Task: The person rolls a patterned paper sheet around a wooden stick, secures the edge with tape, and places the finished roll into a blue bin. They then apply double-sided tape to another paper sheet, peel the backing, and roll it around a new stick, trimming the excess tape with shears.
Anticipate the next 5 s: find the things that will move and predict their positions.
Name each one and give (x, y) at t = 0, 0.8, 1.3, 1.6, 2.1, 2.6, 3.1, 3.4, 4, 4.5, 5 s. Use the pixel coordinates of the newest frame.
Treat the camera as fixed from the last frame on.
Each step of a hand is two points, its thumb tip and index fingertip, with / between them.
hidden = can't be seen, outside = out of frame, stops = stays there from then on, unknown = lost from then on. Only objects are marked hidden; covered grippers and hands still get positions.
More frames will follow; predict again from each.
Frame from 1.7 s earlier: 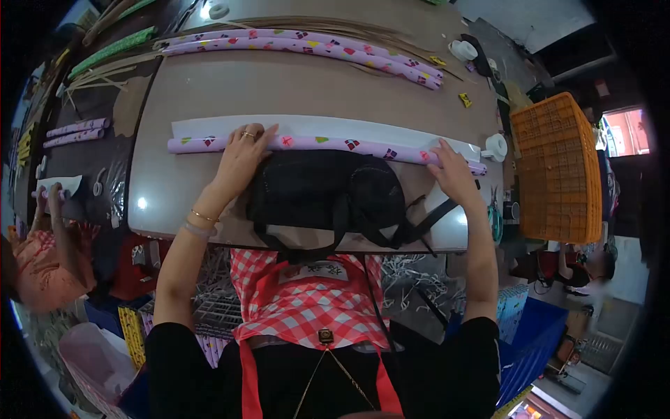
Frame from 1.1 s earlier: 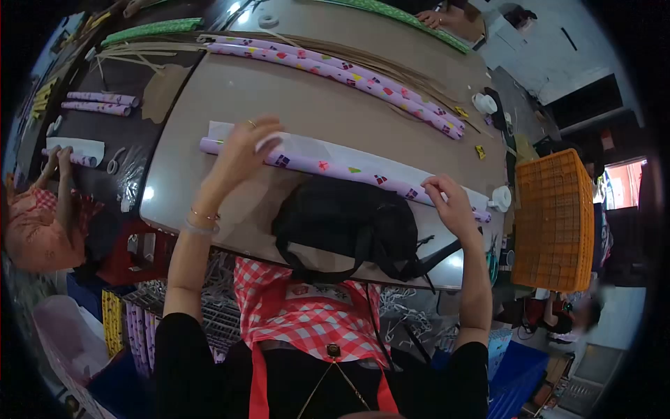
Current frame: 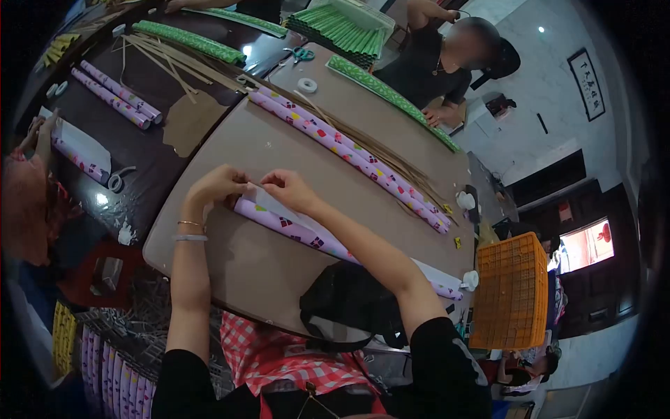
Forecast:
purple patterned wrapping paper roll: (335, 247) (328, 245) (329, 245) (329, 245) (328, 241) (329, 243) (331, 241) (329, 242) (328, 240) (317, 241) (327, 240)
right hand: (265, 188)/(264, 184) (255, 191)/(256, 190) (256, 190)/(257, 189) (256, 190)/(257, 190) (259, 185)/(260, 181) (251, 187)/(257, 185) (252, 188)/(259, 186) (251, 187)/(258, 186) (251, 187)/(259, 186) (253, 187)/(259, 186) (256, 186)/(261, 186)

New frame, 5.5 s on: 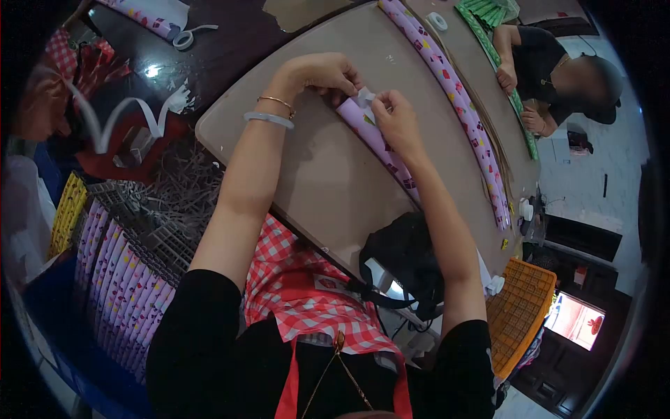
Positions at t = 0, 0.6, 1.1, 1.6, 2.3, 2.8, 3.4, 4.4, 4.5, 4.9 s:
purple patterned wrapping paper roll: (411, 186) (408, 184) (423, 197) (416, 194) stops
white tape backing strip: (368, 96) (364, 93) (407, 148) (445, 214) (470, 240) stops
left hand: (355, 95)/(352, 95) (356, 95)/(354, 95) (356, 96)/(352, 95) (358, 95)/(354, 93) (208, 265)/(206, 256) (212, 292)/(212, 294) (227, 248)/(226, 242) (439, 54)/(443, 53) (437, 50)/(439, 48) (444, 57)/(442, 55)
right hand: (376, 100)/(378, 101) (372, 93)/(378, 100) (443, 180)/(445, 183) (490, 276)/(490, 279) (431, 295)/(436, 292) (300, 307)/(296, 303) (346, 315)/(342, 309) (458, 308)/(457, 306) stops

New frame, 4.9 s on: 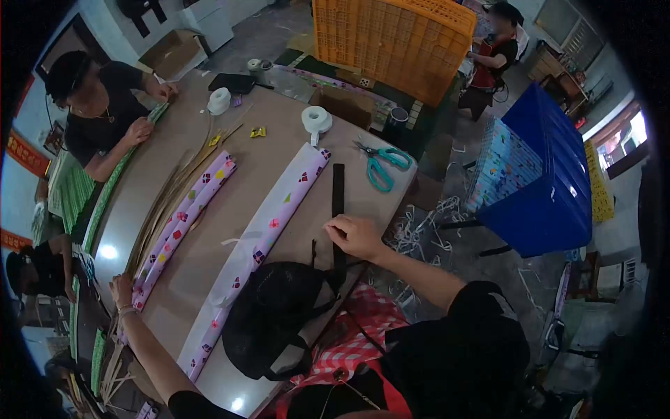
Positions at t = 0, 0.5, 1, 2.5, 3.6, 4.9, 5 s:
long thin brown strip: (134, 262) (120, 281) (99, 299) (268, 390) (250, 359) (191, 335) (191, 335)
left hand: (126, 279)/(126, 279) (104, 290)/(105, 289) (60, 369)/(54, 363) (267, 400)/(263, 395) (225, 397)/(220, 391) (175, 375)/(172, 375) (175, 376)/(172, 376)
right hand: (331, 229)/(331, 226) (328, 229)/(328, 226) (328, 228)/(328, 222) (268, 387)/(273, 382) (260, 349)/(260, 345) (188, 340)/(192, 333) (188, 340)/(192, 334)

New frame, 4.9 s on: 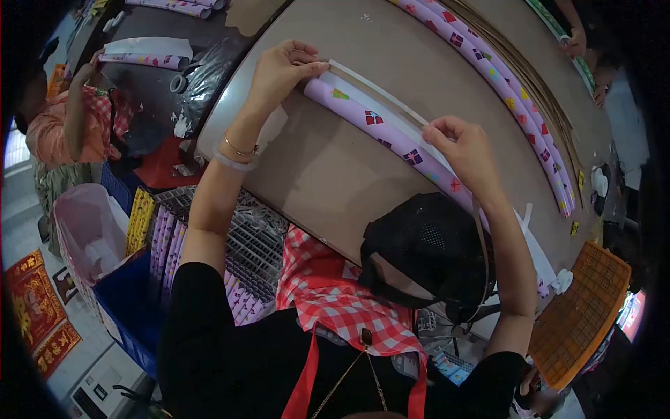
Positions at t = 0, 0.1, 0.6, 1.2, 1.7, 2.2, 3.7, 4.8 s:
long thin brown strip: (435, 134) (436, 134) (434, 134) (435, 135) (435, 135) (435, 136) (470, 168) (470, 168)
left hand: (326, 66)/(316, 53) (325, 65)/(313, 53) (321, 66)/(309, 52) (321, 65)/(310, 54) (325, 68)/(310, 54) (326, 68)/(311, 53) (323, 65)/(309, 52) (328, 64)/(327, 62)
right hand: (431, 129)/(433, 132) (429, 130)/(432, 133) (426, 128)/(431, 130) (427, 129)/(431, 129) (429, 127)/(431, 130) (428, 129)/(430, 131) (469, 167)/(470, 164) (470, 167)/(467, 162)

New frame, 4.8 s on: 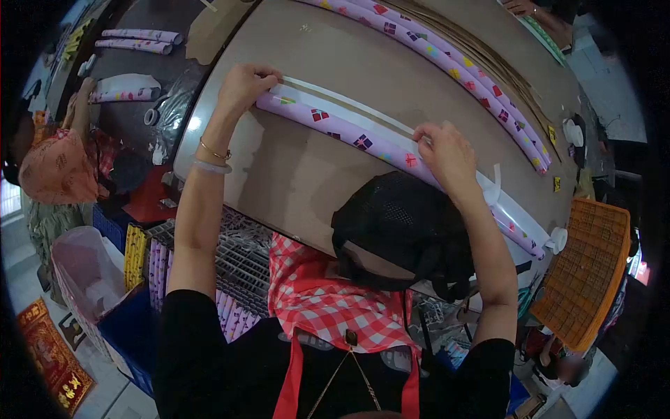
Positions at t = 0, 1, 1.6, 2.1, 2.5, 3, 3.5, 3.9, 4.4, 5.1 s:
long thin brown strip: (423, 141) (421, 143) (390, 128) (428, 147) (422, 140) (423, 142) (422, 144) (421, 139) (445, 154) (453, 135)
left hand: (275, 76)/(275, 75) (288, 85)/(278, 79) (287, 83)/(276, 77) (288, 84)/(277, 78) (281, 84)/(268, 72) (366, 114)/(363, 107) (387, 115)/(385, 107) (396, 124)/(391, 114) stops
right hand: (424, 141)/(421, 138) (419, 139)/(431, 135) (373, 116)/(351, 109) (429, 145)/(410, 139) (426, 145)/(409, 139) (423, 143)/(406, 136) (416, 146)/(414, 138) (423, 143)/(411, 134) (473, 167)/(474, 164) (469, 180)/(460, 170)

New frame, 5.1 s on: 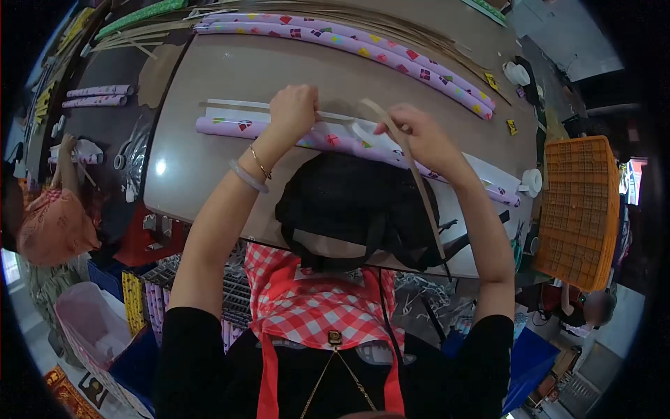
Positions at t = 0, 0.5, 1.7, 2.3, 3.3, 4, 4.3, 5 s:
long thin brown strip: (366, 105) (380, 127) (378, 128) (372, 127) (375, 130) (374, 130) (375, 131) (370, 129)
right hand: (386, 137)/(378, 132) (442, 150)/(442, 143) (452, 129)/(453, 126) (412, 133)/(418, 143) (438, 147)/(445, 154) (435, 147)/(444, 154) (439, 149)/(451, 148) (391, 134)/(399, 127)

